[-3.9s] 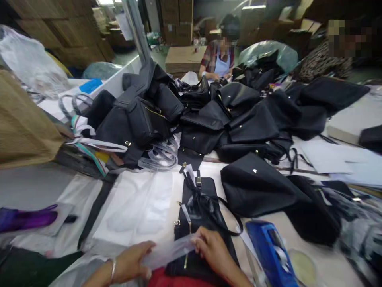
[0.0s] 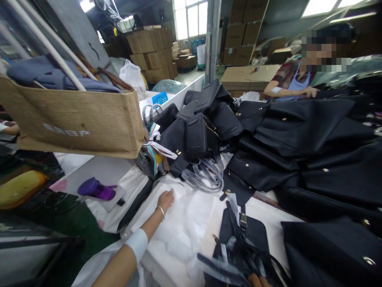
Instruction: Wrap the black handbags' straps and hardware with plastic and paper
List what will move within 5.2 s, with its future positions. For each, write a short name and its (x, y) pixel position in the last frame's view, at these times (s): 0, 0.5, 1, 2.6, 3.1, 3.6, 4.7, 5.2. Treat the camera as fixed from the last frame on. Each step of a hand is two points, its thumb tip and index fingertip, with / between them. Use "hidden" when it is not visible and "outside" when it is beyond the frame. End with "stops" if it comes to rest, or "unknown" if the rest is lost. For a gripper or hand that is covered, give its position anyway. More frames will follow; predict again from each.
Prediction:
black backpack with gold zipper and straps: hidden hidden outside (255, 279) (253, 273) (247, 275) (261, 280) outside
clear plastic strap sleeve: hidden hidden (237, 276) (241, 274) (239, 274) (237, 275) (237, 275) (256, 286)
clear plastic strap sleeve: hidden (168, 207) (168, 249) outside (216, 269) (211, 255) (222, 266) outside
left hand: (176, 192)/(174, 194) (179, 191)/(178, 188) (194, 245)/(192, 222) outside/(232, 285) (229, 260)/(225, 265) (225, 248)/(219, 253) (228, 266)/(225, 271) outside

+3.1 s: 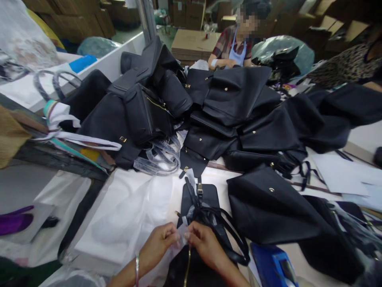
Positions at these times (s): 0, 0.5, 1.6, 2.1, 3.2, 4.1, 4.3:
black backpack with gold zipper and straps: (202, 235) (199, 237) (203, 244) (211, 272) (212, 258) (206, 249) (209, 251)
clear plastic strap sleeve: (195, 237) (194, 237) (194, 237) (205, 243) (197, 249) stops
clear plastic strap sleeve: (170, 249) (164, 239) (172, 247) (178, 267) outside (195, 282) (194, 273)
left hand: (181, 235)/(178, 241) (178, 226)/(173, 232) (178, 243)/(176, 250) (180, 264)/(179, 271) outside (197, 278)/(198, 285) (198, 267)/(196, 277)
right hand: (187, 234)/(189, 239) (184, 206)/(188, 214) (224, 247)/(222, 244) outside outside (220, 280)/(218, 281) (223, 278)/(223, 279)

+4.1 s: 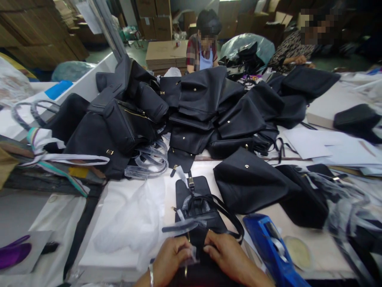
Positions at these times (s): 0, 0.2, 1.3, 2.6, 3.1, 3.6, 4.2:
black backpack with gold zipper and straps: (197, 227) (199, 227) (200, 228) (205, 244) (212, 245) (214, 252) (206, 244)
clear plastic strap sleeve: (189, 255) (188, 248) (202, 225) outside outside outside outside
left hand: (191, 251)/(193, 257) (191, 243)/(191, 252) (199, 225)/(203, 223) outside unknown
right hand: (210, 247)/(209, 249) (211, 245)/(212, 246) (211, 230)/(208, 226) (219, 286)/outside outside outside (215, 285)/outside

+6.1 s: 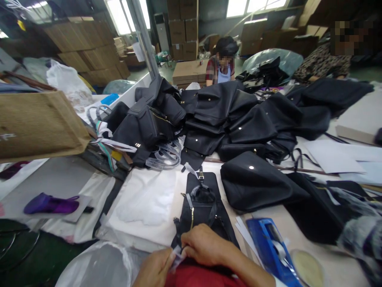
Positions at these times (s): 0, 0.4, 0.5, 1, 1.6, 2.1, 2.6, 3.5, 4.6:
black backpack with gold zipper and straps: (204, 217) (205, 217) (204, 217) (198, 221) (197, 219) (194, 218) (191, 217) (193, 216) (207, 213)
clear plastic strap sleeve: (176, 257) (174, 262) (174, 264) (179, 278) (194, 263) (195, 266) outside (168, 245) (184, 245)
left hand: (177, 250)/(178, 269) (179, 261)/(183, 272) unknown
right hand: (187, 253)/(186, 250) (197, 257)/(195, 257) (198, 263)/(196, 264) (201, 266)/(188, 261) (205, 269)/(198, 249) unknown

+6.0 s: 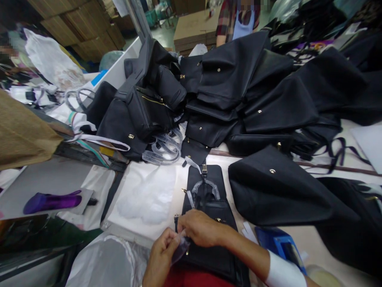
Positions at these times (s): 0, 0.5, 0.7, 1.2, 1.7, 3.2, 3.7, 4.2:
black backpack with gold zipper and straps: (207, 227) (208, 224) (208, 222) (210, 220) (211, 216) hidden hidden (217, 211)
clear plastic strap sleeve: (180, 247) (182, 236) (182, 231) (187, 216) (189, 212) hidden hidden (200, 193)
left hand: (182, 235)/(179, 245) (182, 227)/(179, 237) (181, 224)/(178, 234) (186, 208)/(184, 216) (188, 205)/(186, 213) unknown
right hand: (186, 232)/(182, 232) (190, 222)/(189, 223) (194, 216)/(192, 218) (196, 204)/(195, 203) (200, 207)/(197, 205) unknown

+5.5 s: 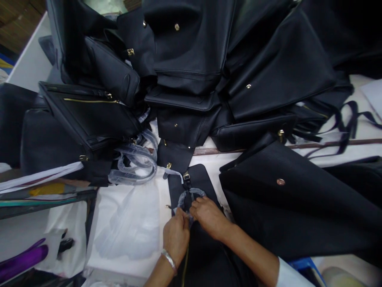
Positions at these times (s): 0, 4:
black backpack with gold zipper and straps: (202, 235) (201, 185)
right hand: (194, 214)/(194, 217) outside

